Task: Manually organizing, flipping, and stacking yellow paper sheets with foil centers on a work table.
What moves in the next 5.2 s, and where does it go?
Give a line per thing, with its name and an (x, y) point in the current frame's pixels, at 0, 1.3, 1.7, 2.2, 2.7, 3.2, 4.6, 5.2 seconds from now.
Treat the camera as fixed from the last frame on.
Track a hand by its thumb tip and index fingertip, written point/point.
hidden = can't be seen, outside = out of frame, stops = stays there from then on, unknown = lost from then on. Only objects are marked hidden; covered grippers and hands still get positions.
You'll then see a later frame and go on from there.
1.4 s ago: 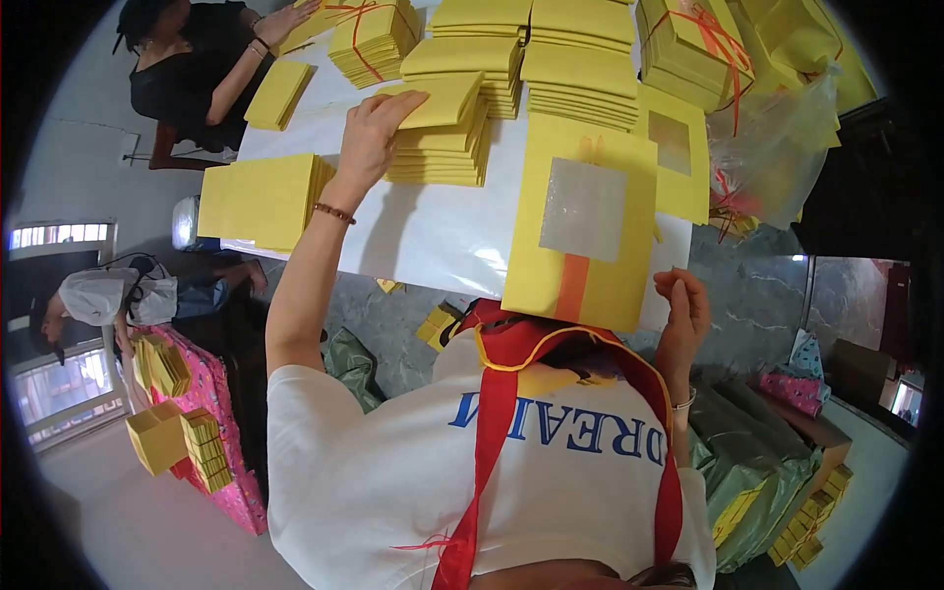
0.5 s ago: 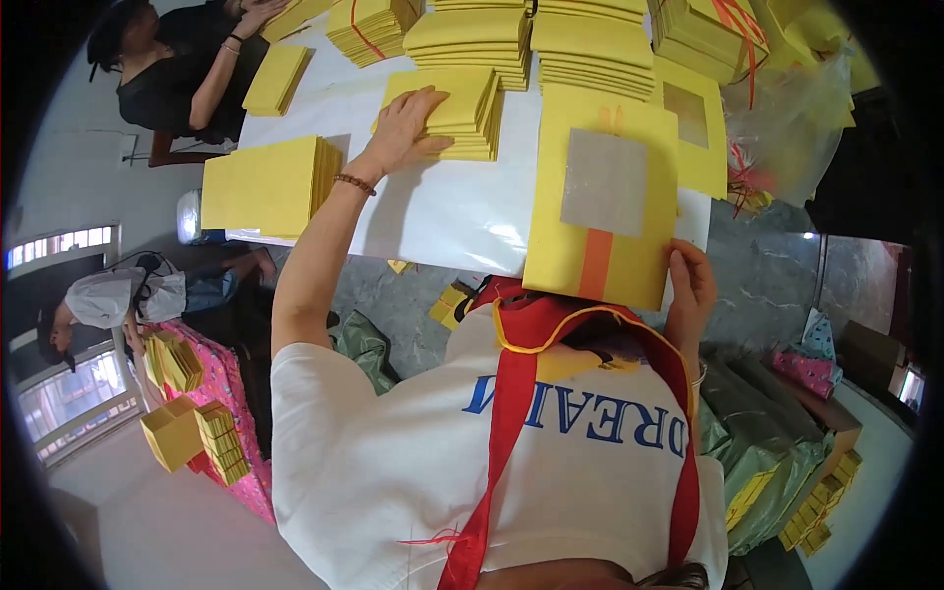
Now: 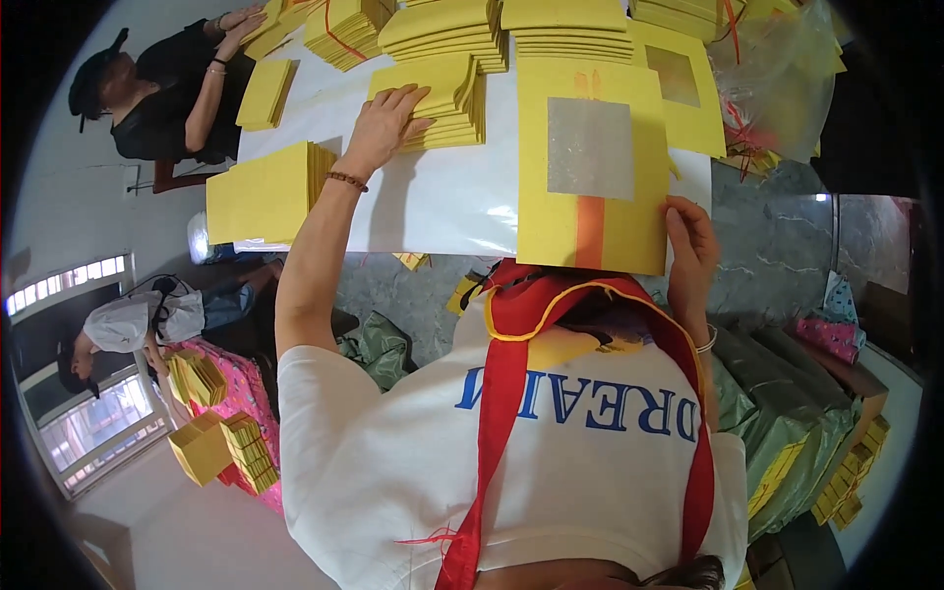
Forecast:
left hand: (427, 121)/(425, 90) (424, 133)/(454, 115) (416, 127)/(456, 123) (436, 139)/(445, 126) (427, 137)/(439, 126) (428, 141)/(457, 134) (552, 229)/(548, 223) (546, 225)/(540, 221)
right hand: (671, 213)/(665, 200) (664, 212)/(660, 197) (662, 212)/(656, 196) (660, 212)/(654, 195) (660, 215)/(654, 198) (660, 213)/(655, 197) (667, 229)/(654, 209) (633, 254)/(642, 213)

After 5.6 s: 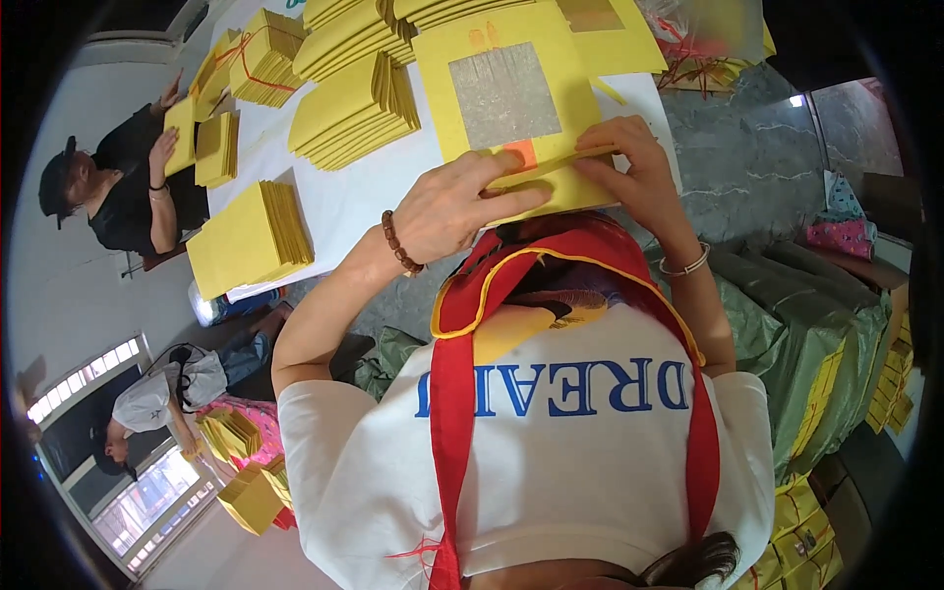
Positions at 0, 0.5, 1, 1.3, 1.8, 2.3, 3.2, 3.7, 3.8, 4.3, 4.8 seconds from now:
small batch of yellow foil-centered sheets: (506, 97) (506, 97) (506, 96) (506, 96) (507, 97) (507, 96) (504, 91) (517, 137) (522, 116) (514, 100) (514, 102)
left hand: (503, 210)/(527, 184) (503, 232)/(524, 189) (494, 192)/(503, 180) (496, 210)/(514, 192) (499, 237)/(516, 190) (498, 223)/(515, 189) (448, 170)/(480, 138) (461, 180)/(467, 160) (458, 153)/(461, 142) (459, 119)/(458, 136) (458, 116)/(452, 121)
right hand: (586, 168)/(585, 148) (584, 163)/(584, 146) (595, 167)/(590, 145) (587, 162)/(583, 139) (584, 159)/(582, 140) (588, 160)/(585, 138) (588, 164)/(591, 134) (588, 172)/(577, 146) (582, 139)/(576, 113) (575, 118)/(574, 91) (570, 115)/(572, 89)

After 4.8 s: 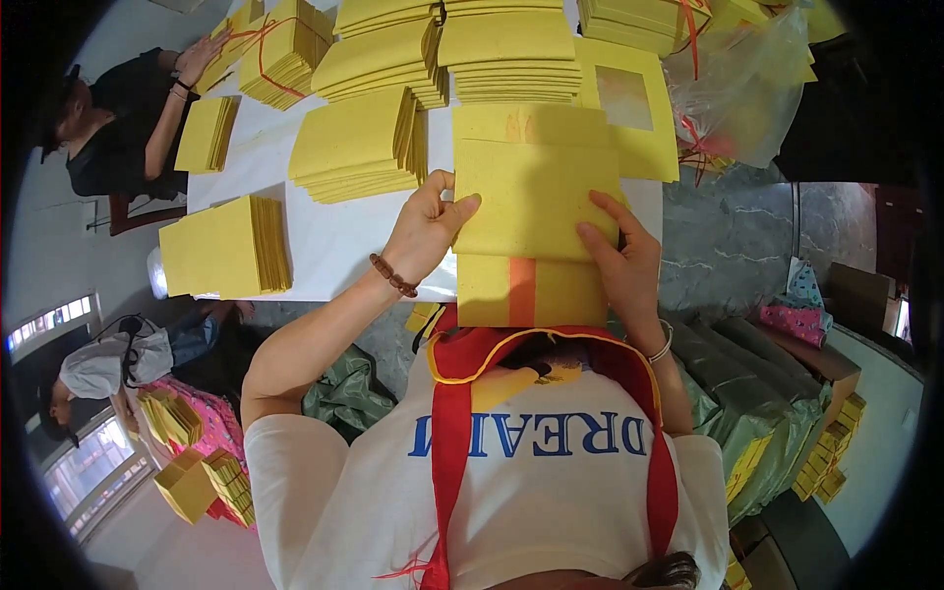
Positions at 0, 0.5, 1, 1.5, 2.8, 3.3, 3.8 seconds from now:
stack of folded yellow paper: (358, 149) (358, 149) (358, 149) (358, 149) (374, 146) (382, 142) (364, 158)
small batch of yellow foil-centered sheets: (534, 201) (536, 204) (533, 200) (540, 198) (365, 126) (376, 123) (356, 144)
left hand: (476, 200)/(467, 201) (541, 233)/(551, 190) (556, 252)/(570, 197) (538, 245)/(560, 210) (360, 162)/(367, 130) (345, 139)/(349, 153) (328, 164)/(350, 163)
right hand: (583, 229)/(592, 199) (583, 228)/(591, 198) (580, 240)/(595, 196) (556, 248)/(566, 195) (381, 113)/(410, 100) (389, 129)/(425, 99) (380, 138)/(407, 112)

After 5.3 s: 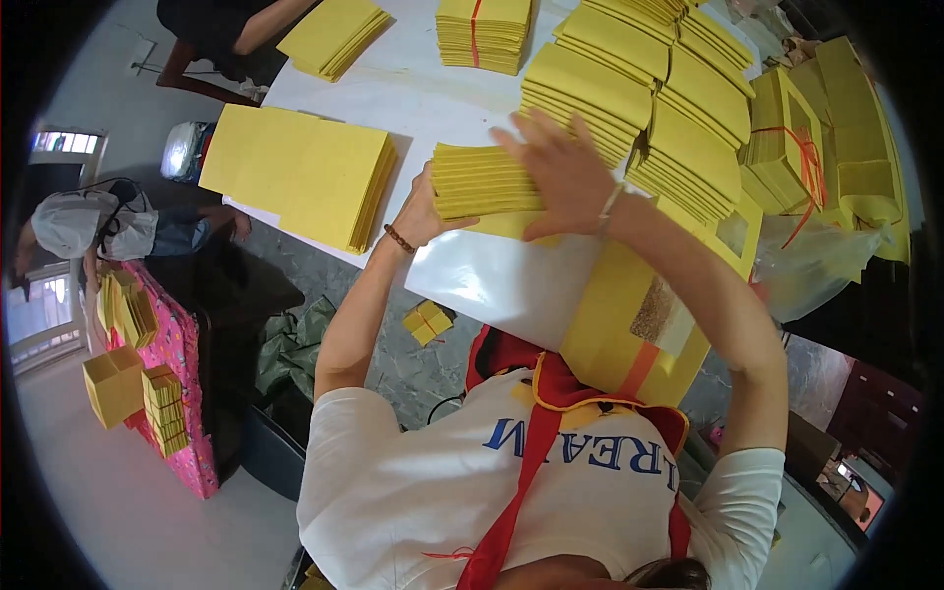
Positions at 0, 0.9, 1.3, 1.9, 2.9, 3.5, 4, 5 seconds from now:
stack of folded yellow paper: (490, 186) (500, 187) (472, 178) (573, 109) (724, 22) (710, 27) (708, 20) (754, 49)
left hand: (474, 224)/(460, 166) (488, 249)/(449, 159) (479, 205)/(452, 150) (552, 124)/(505, 67) (518, 288)/(518, 254) (514, 291)/(517, 257) (516, 285)/(519, 251) (521, 277)/(523, 245)
right hand: (531, 214)/(508, 122) (524, 235)/(532, 139) (506, 205)/(522, 112) (626, 119)/(615, 80) (734, 29)/(733, 34) (727, 32)/(716, 33) (740, 21)/(723, 21) (800, 276)/(785, 241)

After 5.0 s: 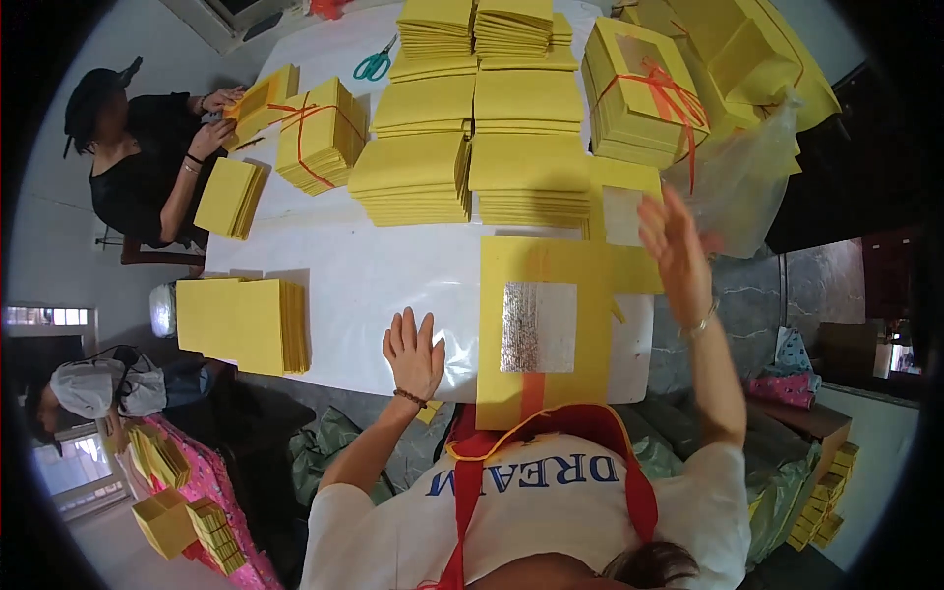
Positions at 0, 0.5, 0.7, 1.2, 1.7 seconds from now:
left hand: (438, 342)/(426, 315) (454, 315)/(478, 303) (462, 326)/(490, 323) (462, 318)/(493, 307) (495, 400)/(503, 366)
right hand: (688, 216)/(663, 187) (612, 332)/(588, 311) (601, 327)/(578, 307) (605, 325)/(578, 304) (596, 391)/(598, 344)

